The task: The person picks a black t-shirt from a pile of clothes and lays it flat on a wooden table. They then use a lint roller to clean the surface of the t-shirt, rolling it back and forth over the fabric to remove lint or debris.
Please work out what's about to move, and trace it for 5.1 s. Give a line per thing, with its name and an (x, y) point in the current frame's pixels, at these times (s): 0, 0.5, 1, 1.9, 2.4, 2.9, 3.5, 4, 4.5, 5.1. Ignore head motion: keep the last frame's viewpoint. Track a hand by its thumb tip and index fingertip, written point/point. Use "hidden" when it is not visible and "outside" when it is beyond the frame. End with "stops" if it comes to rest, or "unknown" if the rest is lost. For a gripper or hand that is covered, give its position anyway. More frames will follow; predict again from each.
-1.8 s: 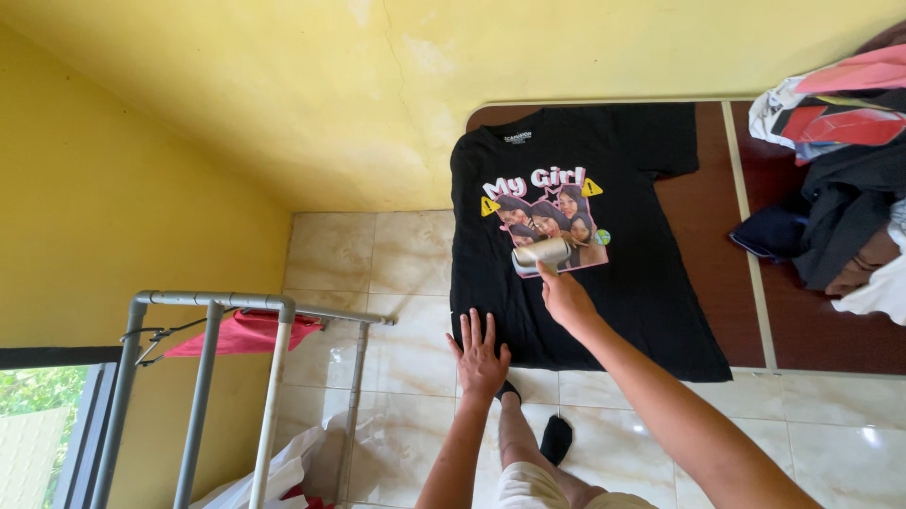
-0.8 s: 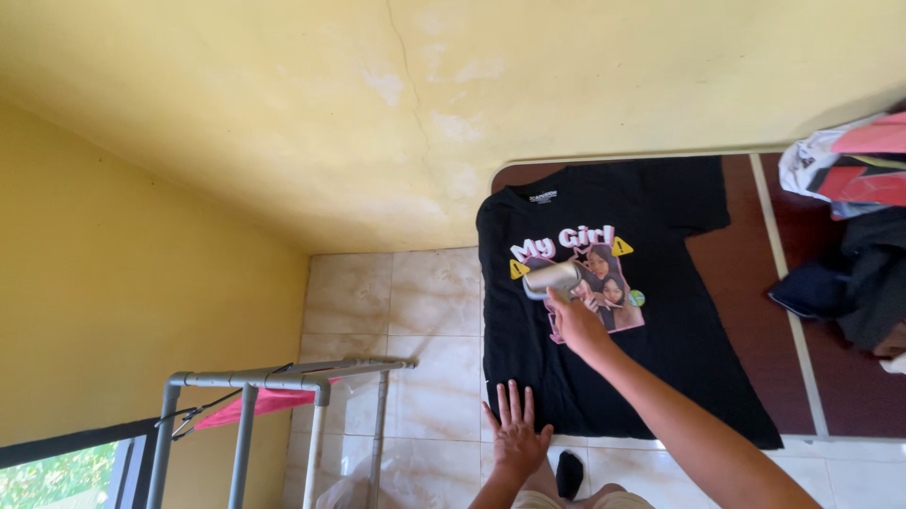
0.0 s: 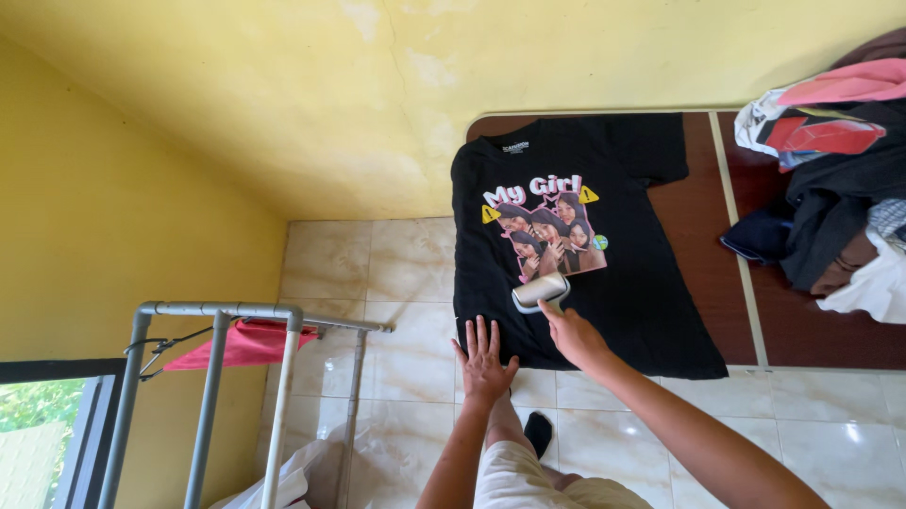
lint roller: (541, 294) (512, 228) (562, 345) (556, 344) (525, 259) (542, 322) (506, 224) (494, 165) (507, 223) (487, 143)
left hand: (517, 358)/(492, 319) (517, 358)/(493, 318) (499, 352)/(490, 319) (492, 349)/(488, 320) (491, 349)/(489, 319) (491, 352)/(487, 319) (476, 338)/(480, 324) (475, 330)/(474, 301) (474, 330)/(475, 281) (471, 326)/(476, 285)
right hand: (552, 325)/(542, 301) (518, 254)/(510, 232) (572, 387)/(564, 356) (562, 386)/(555, 355) (528, 287)/(522, 264) (548, 354)/(539, 327) (506, 252)/(502, 230) (497, 187)/(492, 167) (510, 250)/(505, 228) (487, 169)/(485, 150)

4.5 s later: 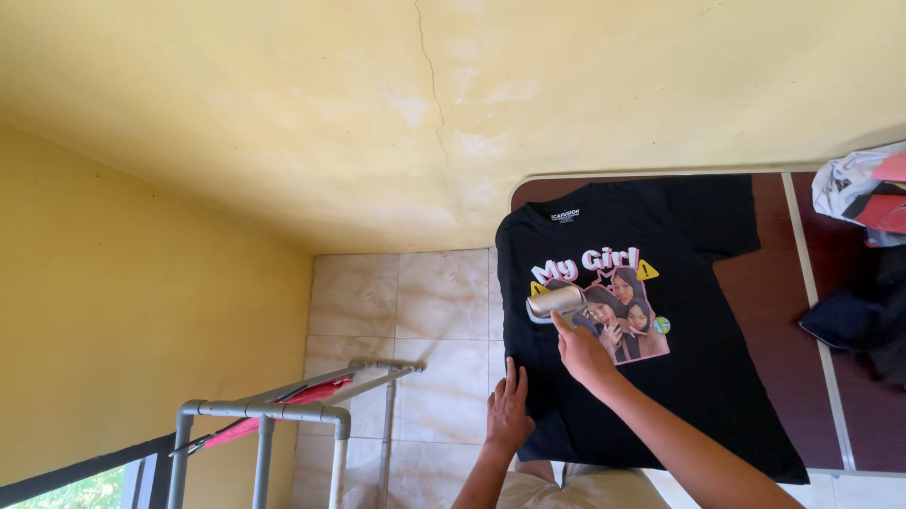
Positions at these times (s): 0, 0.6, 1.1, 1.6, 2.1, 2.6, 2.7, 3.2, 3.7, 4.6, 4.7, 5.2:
lint roller: (556, 304) (531, 213) (565, 336) (549, 282) (610, 450) (579, 382) (602, 386) (680, 273) (611, 201) (711, 206) (718, 211) (692, 354)
black "My Girl" t-shirt: (623, 321) (623, 321) (623, 321) (623, 321) (623, 321) (623, 321) (623, 321) (623, 321) (625, 323) (672, 324) (679, 327) (691, 328)
left hand: (522, 420)/(521, 366) (518, 414)/(522, 369) (529, 425)/(514, 367) (529, 413)/(500, 401) (521, 412)/(501, 407) (520, 417)/(498, 411) (521, 421)/(497, 411) (551, 373)/(527, 347) (587, 334)/(569, 302) (684, 332)/(650, 297) (684, 337)/(654, 300) (576, 402)/(557, 363)
right hand: (560, 335)/(554, 309) (531, 241)/(528, 219) (571, 373)/(564, 345) (553, 310)/(546, 288) (625, 496)/(610, 460) (594, 415)/(601, 369) (624, 422)/(646, 372) (699, 303)/(707, 295) (638, 217)/(636, 209) (744, 222)/(737, 210) (752, 228)/(747, 212) (726, 386)/(720, 369)

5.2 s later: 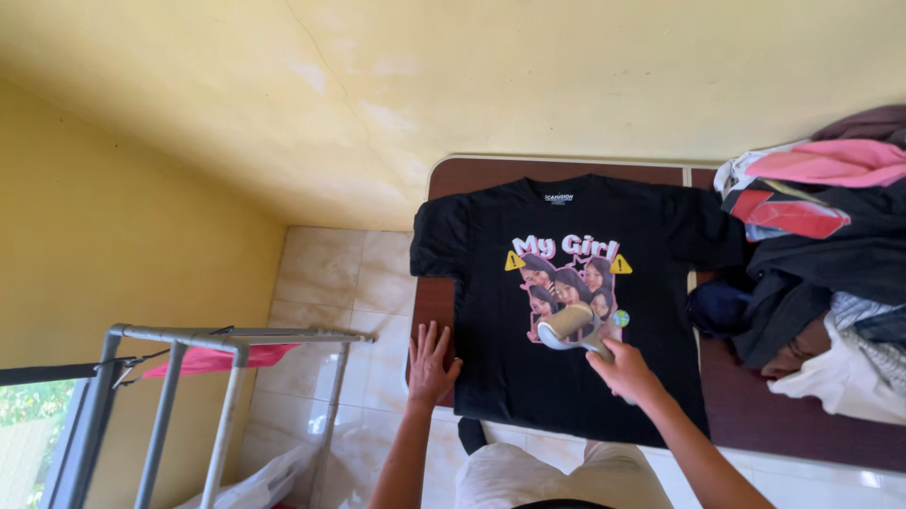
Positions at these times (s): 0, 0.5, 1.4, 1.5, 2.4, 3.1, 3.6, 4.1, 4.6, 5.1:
lint roller: (568, 327) (524, 408) (499, 351) (502, 375) (495, 195) (495, 180) (501, 230) (523, 275) (498, 216) (511, 268)
left hand: (460, 362)/(447, 325) (465, 413)/(460, 367) (460, 392)/(454, 351) (460, 382)/(453, 341) (460, 380)/(459, 332) (465, 377)/(462, 330) (465, 380)/(462, 331) (472, 254)/(460, 223) (464, 252)/(451, 201) (465, 256)/(445, 196)
right hand: (588, 356)/(592, 342) (532, 434)/(547, 427) (498, 363)/(505, 383) (500, 387)/(508, 407) (493, 202)/(496, 223) (492, 191)/(498, 212) (502, 246)/(508, 263) (521, 296)/(528, 306) (498, 235)/(512, 243) (510, 285)/(525, 292)

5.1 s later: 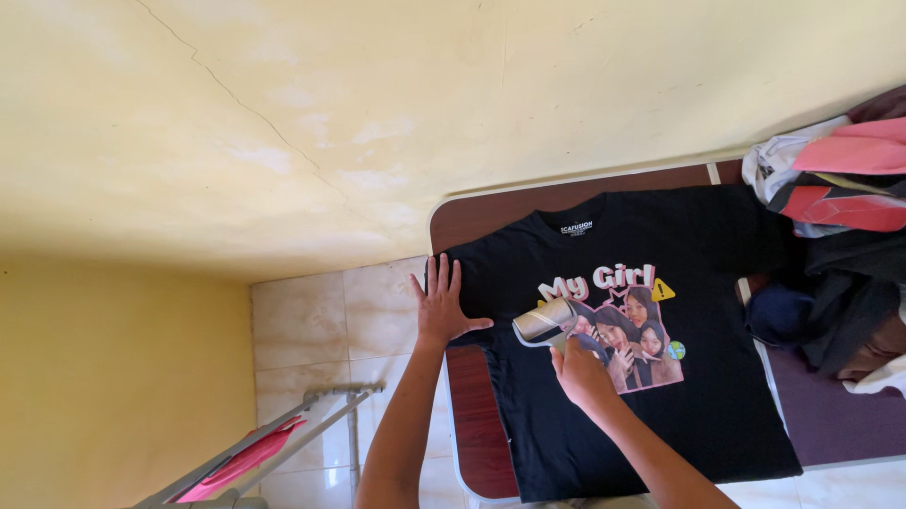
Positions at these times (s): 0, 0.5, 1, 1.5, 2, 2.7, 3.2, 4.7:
lint roller: (545, 324) (510, 230) (551, 324) (513, 244) (573, 423) (524, 304) (533, 346) (576, 472)
left hand: (494, 326)/(452, 260) (493, 327)/(453, 260) (490, 334)/(455, 260) (485, 325)/(456, 286) (497, 382)/(475, 346) (529, 490)/(491, 426) (523, 495)/(487, 424) (488, 461)/(481, 416)
right hand: (551, 345)/(567, 347) (511, 249)/(525, 254) (558, 349)/(573, 352) (515, 265)/(530, 269) (582, 450)/(597, 454) (524, 315)/(538, 330) (534, 368)/(548, 368) (587, 506)/outside

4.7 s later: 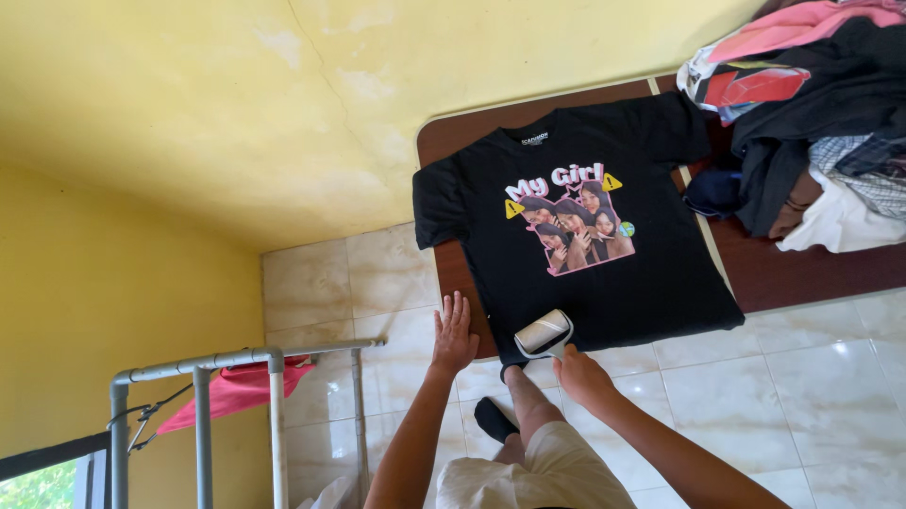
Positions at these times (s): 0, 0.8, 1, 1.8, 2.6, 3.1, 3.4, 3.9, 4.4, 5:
lint roller: (545, 335) (497, 268) (518, 319) (488, 278) (570, 308) (570, 261) (570, 234) (556, 200) (497, 221) (543, 349)
black "My Girl" t-shirt: (582, 233) (582, 233) (582, 233) (582, 233) (582, 233) (582, 233) (583, 236) (572, 209) (567, 215) (567, 215)
left hand: (471, 335)/(463, 297) (452, 342)/(449, 312) (449, 346)/(445, 312) (456, 360)/(453, 330) (505, 339)/(499, 309) (508, 293)/(497, 272) (496, 268)/(476, 238) (482, 218)/(464, 190) (444, 243)/(456, 211) (466, 297)/(464, 265)
right hand: (554, 359)/(571, 365) (503, 284)/(517, 291) (527, 342)/(543, 345) (496, 296)/(510, 298) (580, 328)/(590, 346) (579, 289)/(587, 284) (578, 260)/(584, 253) (563, 220)/(572, 215) (505, 238)/(519, 243) (549, 372)/(563, 380)

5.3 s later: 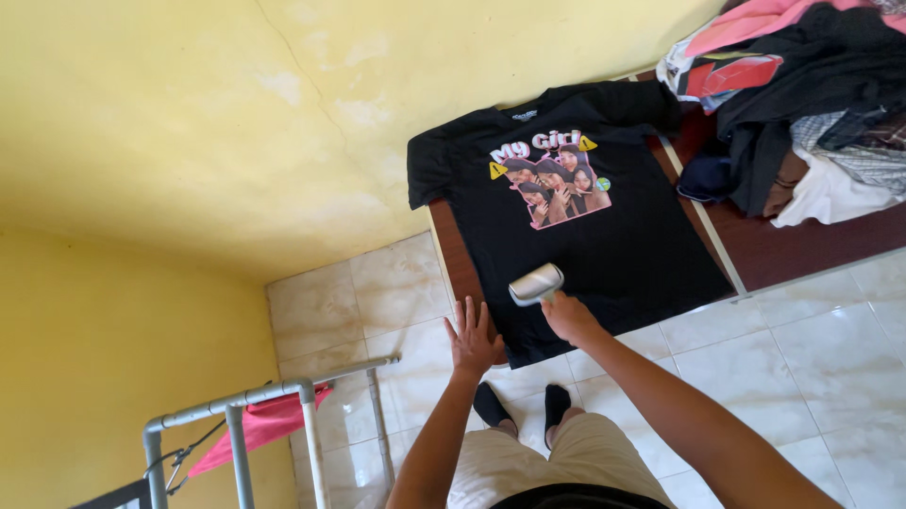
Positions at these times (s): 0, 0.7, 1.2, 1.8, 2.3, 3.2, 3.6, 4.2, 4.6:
lint roller: (537, 286) (571, 318) (511, 254) (497, 234) (556, 300) (544, 308) (537, 299) (540, 309) (532, 310)
left hand: (500, 338)/(482, 302) (504, 359)/(508, 339) (511, 355)/(505, 341) (514, 353)/(509, 340) (515, 354)/(509, 340) (515, 359)/(492, 336) (512, 356)/(504, 361) stops
right hand: (544, 299)/(556, 309) (582, 332)/(599, 340) (518, 264)/(535, 273) (506, 247)/(522, 258) (569, 315)/(589, 320) (556, 325)/(573, 322) (551, 317)/(567, 315) stops

